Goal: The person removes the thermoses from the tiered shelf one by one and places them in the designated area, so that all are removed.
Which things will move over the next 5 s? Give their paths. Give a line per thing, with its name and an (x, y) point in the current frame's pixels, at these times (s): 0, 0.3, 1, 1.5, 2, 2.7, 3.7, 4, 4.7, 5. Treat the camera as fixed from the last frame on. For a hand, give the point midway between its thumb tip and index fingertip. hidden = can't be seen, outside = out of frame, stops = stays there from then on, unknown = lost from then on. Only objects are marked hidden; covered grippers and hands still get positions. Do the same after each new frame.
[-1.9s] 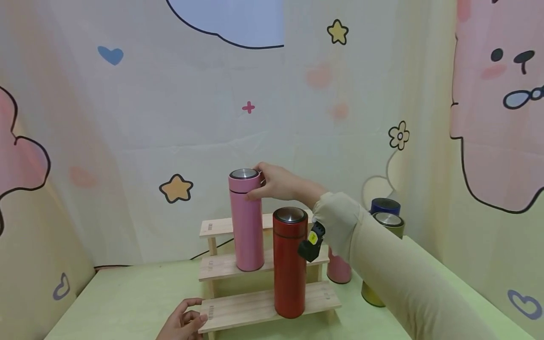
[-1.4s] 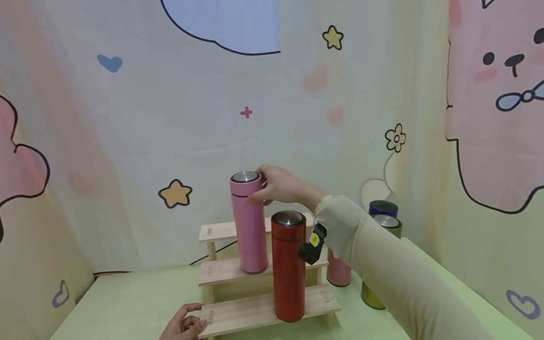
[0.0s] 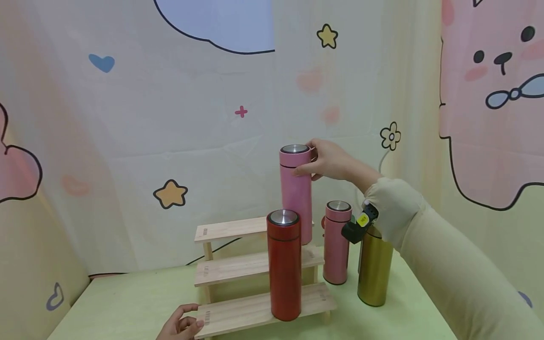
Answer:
pink thermos with steel lid: (297, 195) (310, 195) (326, 207) (337, 217) (338, 236) (334, 256) (335, 266) (334, 266) (329, 262) (329, 262)
right hand: (299, 164) (312, 164) (331, 176) (341, 185) (344, 204) (340, 225) (343, 232) (342, 230) (340, 210) (332, 204)

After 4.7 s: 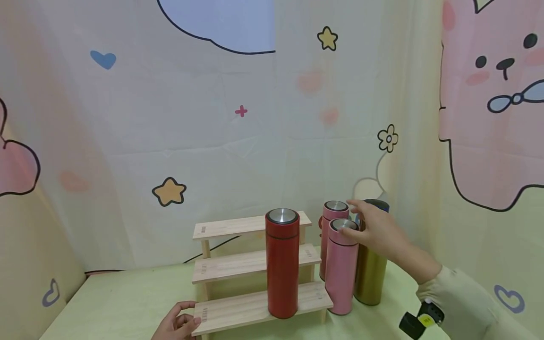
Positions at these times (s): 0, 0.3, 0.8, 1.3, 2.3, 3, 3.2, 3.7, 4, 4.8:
red thermos with steel lid: (282, 263) (282, 263) (282, 263) (282, 263) (282, 263) (282, 264) (284, 265) (300, 266) (313, 268) (345, 276)
right hand: (341, 212) (333, 206) (315, 211) (299, 221) (287, 230) (285, 234) (287, 234) (301, 235) (315, 237) (346, 243)

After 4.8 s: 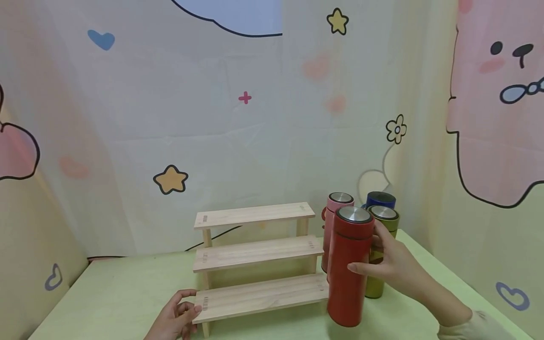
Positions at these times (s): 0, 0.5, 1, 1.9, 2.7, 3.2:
red thermos with steel lid: (349, 267) (366, 273) (372, 277) stops
right hand: (351, 235) (365, 240) (372, 244) (376, 249) (379, 239) (385, 232)

